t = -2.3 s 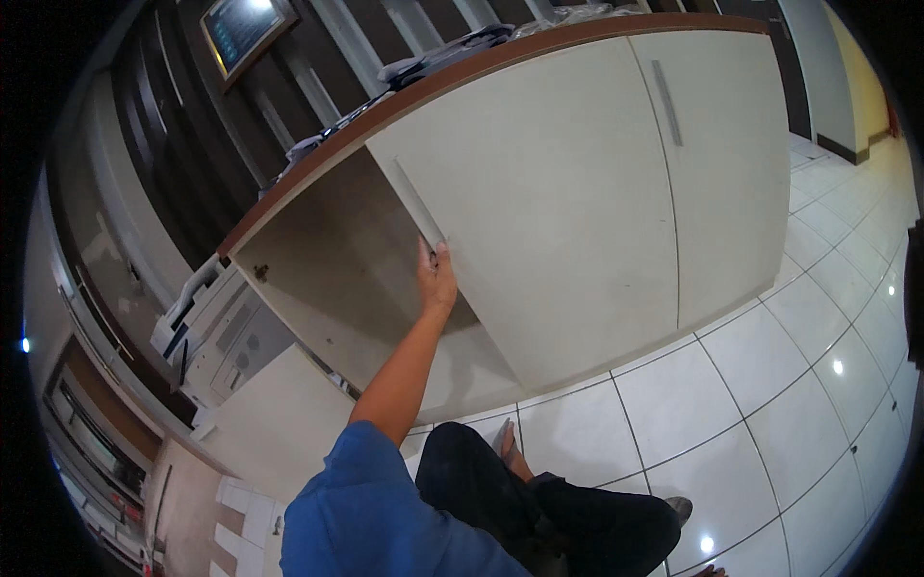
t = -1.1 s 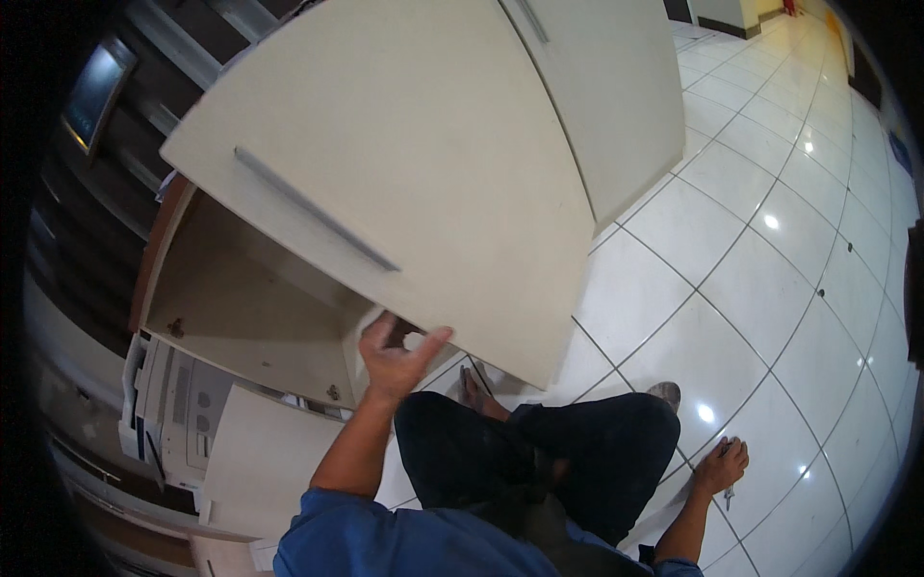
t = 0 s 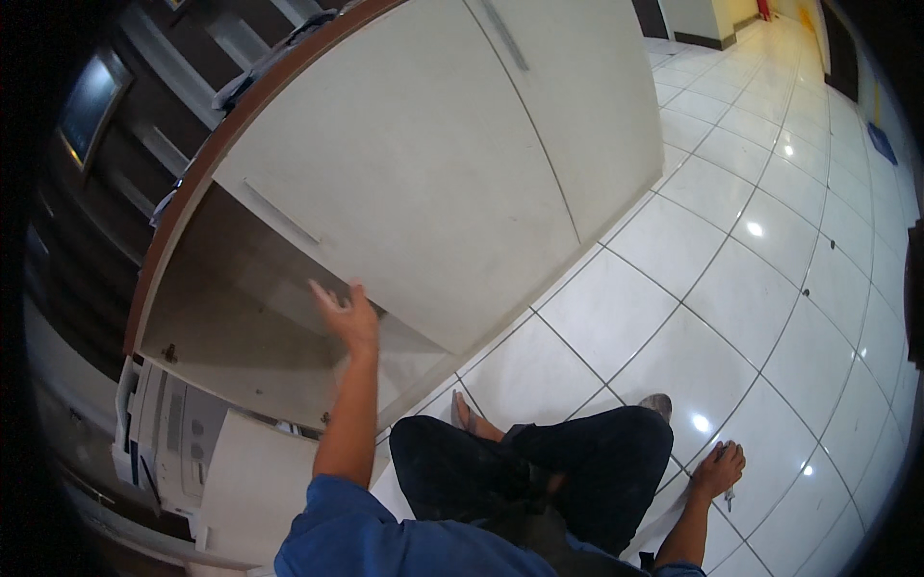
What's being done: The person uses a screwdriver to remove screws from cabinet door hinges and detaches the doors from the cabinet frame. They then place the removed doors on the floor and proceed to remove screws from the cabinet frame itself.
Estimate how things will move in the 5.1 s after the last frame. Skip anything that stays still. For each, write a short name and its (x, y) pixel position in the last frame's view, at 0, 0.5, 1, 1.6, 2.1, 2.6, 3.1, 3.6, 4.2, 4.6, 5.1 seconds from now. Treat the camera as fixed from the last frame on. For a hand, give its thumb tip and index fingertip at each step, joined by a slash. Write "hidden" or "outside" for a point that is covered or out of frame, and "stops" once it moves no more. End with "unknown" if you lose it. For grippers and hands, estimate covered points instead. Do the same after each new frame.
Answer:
gray screwdriver: (728, 483) (736, 502) (744, 519) (769, 548) (762, 563) (751, 567) (747, 569) (747, 558) hidden hidden hidden
left hand: (353, 283)/(323, 277) (219, 531)/outside unknown
right hand: (722, 446)/(733, 444) (736, 480)/(751, 473) (731, 536)/(748, 537) (766, 543)/(773, 558) (761, 550)/outside (747, 554)/outside (743, 555)/outside (725, 575)/(736, 576) unknown

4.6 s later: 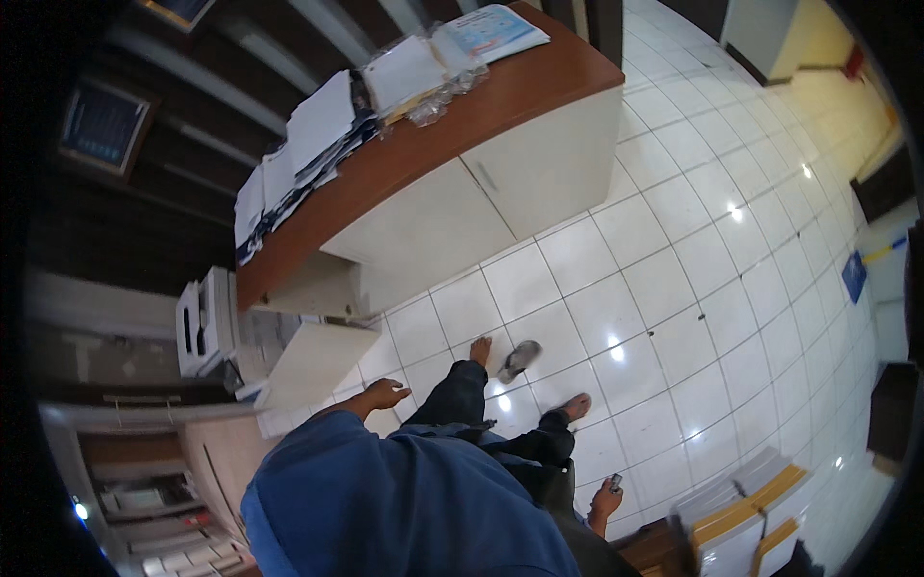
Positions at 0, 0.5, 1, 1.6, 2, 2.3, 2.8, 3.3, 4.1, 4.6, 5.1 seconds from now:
cream cabinet door with bar handle: (426, 231) (426, 231) (426, 231) (426, 231) (426, 231) (426, 231) (430, 235) (449, 254) (544, 291) (573, 267) (500, 266)
gray screwdriver: (615, 483) (671, 467) (689, 467) (652, 490) (625, 479) (586, 451) (484, 411) (407, 340) (496, 402) (524, 396) (456, 292)
left hand: (413, 389)/(402, 385) (458, 394)/(448, 387) (461, 412)/(450, 405) (467, 403)/(455, 392) (423, 406)/(416, 394) (378, 357)/(377, 349) (352, 254)/(349, 246) (371, 327)/(374, 301) (329, 245)/(357, 228) (365, 231)/(377, 225) (391, 213)/(399, 206)
right hand: (610, 480)/(609, 486) (663, 464)/(670, 462) (679, 465)/(686, 464) (644, 487)/(649, 489) (623, 479)/(627, 473) (583, 451)/(592, 445) (504, 397)/(512, 393) (388, 344)/(412, 314) (518, 386)/(527, 392) (540, 389)/(557, 402) (460, 291)/(473, 288)

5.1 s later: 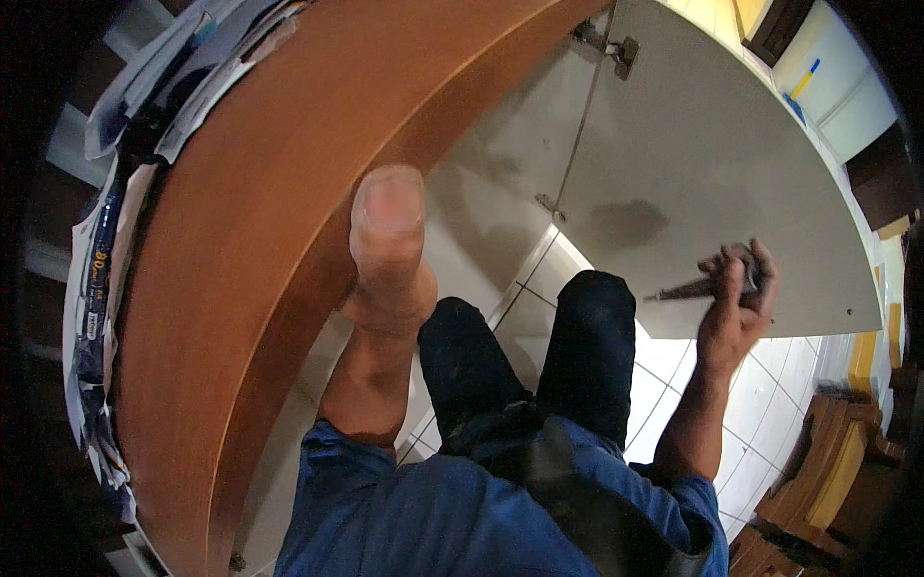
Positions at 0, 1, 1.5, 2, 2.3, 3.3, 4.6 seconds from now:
gray screwdriver: (707, 286) (548, 114) (536, 85) (534, 82) (535, 74) (534, 71) (508, 68)
left hand: (382, 229)/(380, 219) (550, 130)/(544, 120) (529, 102)/(526, 94) (527, 96)/(524, 87) (516, 74)/(513, 80) (547, 70)/(519, 42) (498, 72)/(481, 58)
right hand: (738, 270)/(754, 248) (572, 79)/(548, 83) (568, 55)/(551, 52) (572, 51)/(548, 49) (570, 42)/(549, 40) (572, 43)/(544, 41) (541, 40)/(515, 31)

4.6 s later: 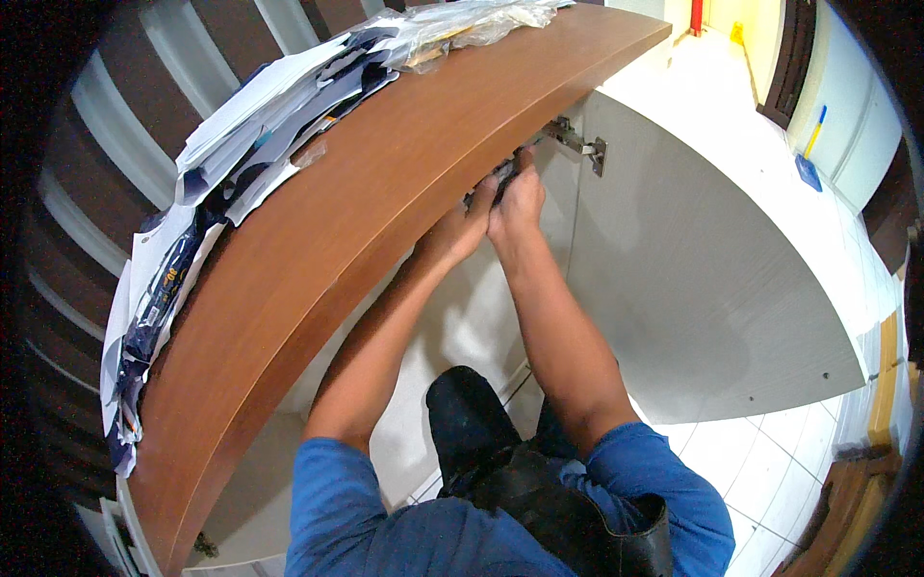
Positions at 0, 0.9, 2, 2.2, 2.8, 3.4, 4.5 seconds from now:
cream cabinet door with bar handle: (700, 277) (700, 277) (700, 277) (700, 277) (700, 277) (700, 277) (679, 320)
gray screwdriver: (504, 173) (514, 172) (486, 190) (489, 189) (492, 181) (495, 174) (516, 178)
right hand: (532, 146)/(512, 138) (535, 140)/(520, 143) (519, 126)/(500, 127) (512, 136)/(499, 148) (530, 50)/(538, 75) (540, 46)/(536, 66) (740, 479)/(769, 432)

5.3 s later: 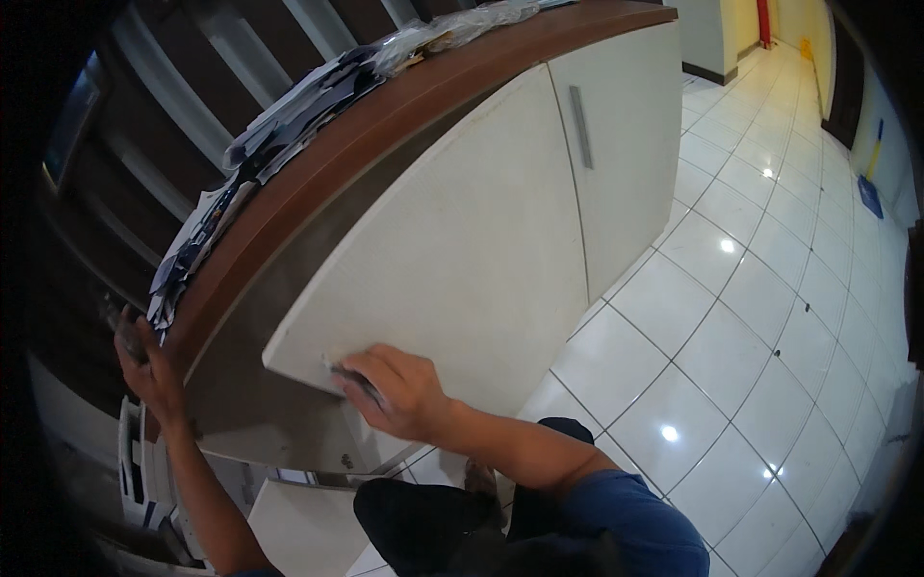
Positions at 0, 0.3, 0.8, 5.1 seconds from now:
cream cabinet door with bar handle: (462, 274) (459, 245) (336, 466) (336, 466)
gray screwdriver: (124, 329) (137, 313) (145, 300) outside
cream cabinet door with bar handle: (306, 527) (306, 527) (306, 527) outside
left hand: (139, 323)/(133, 313) (152, 319)/(149, 313) (161, 304)/(160, 308) outside
right hand: (347, 382)/(352, 363) (316, 319)/(321, 303) (376, 410)/(379, 383) unknown

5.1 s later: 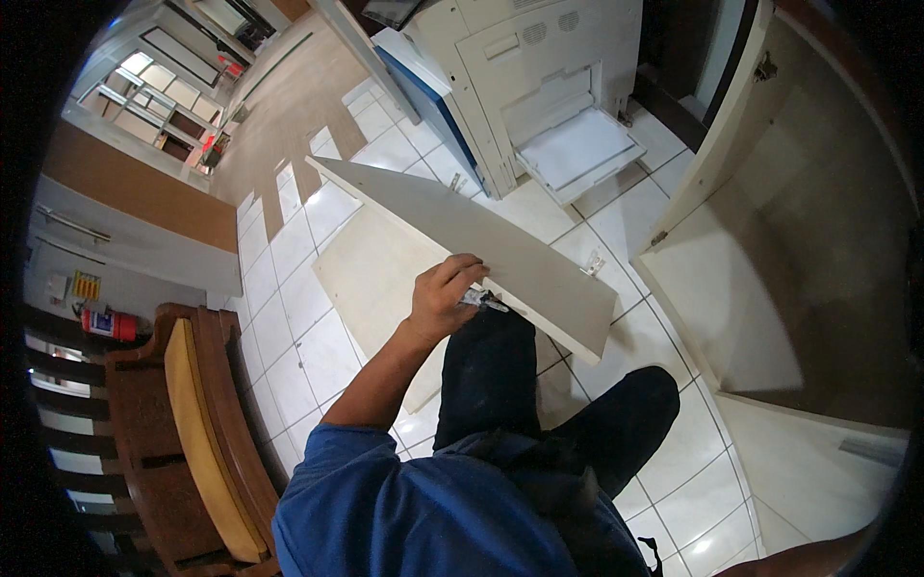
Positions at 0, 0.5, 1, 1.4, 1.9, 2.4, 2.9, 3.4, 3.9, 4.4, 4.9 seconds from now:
gray screwdriver: (481, 299) (495, 264) (526, 210) (508, 205) (429, 343) (428, 362) (428, 362) (428, 362) (428, 362) hidden hidden
cream cabinet door with bar handle: (484, 252) (477, 228) (479, 197) (451, 192) (485, 185) (468, 192) (482, 230) (497, 271) (600, 263) (708, 334) (718, 382)
left hand: (479, 294)/(483, 269) (514, 266)/(506, 242) (564, 225)/(551, 191) (555, 215)/(534, 178) (446, 353)/(438, 348) (444, 316)/(429, 323) (342, 165)/(360, 162) (302, 163)/(334, 166) (336, 34)/(313, 1) unknown

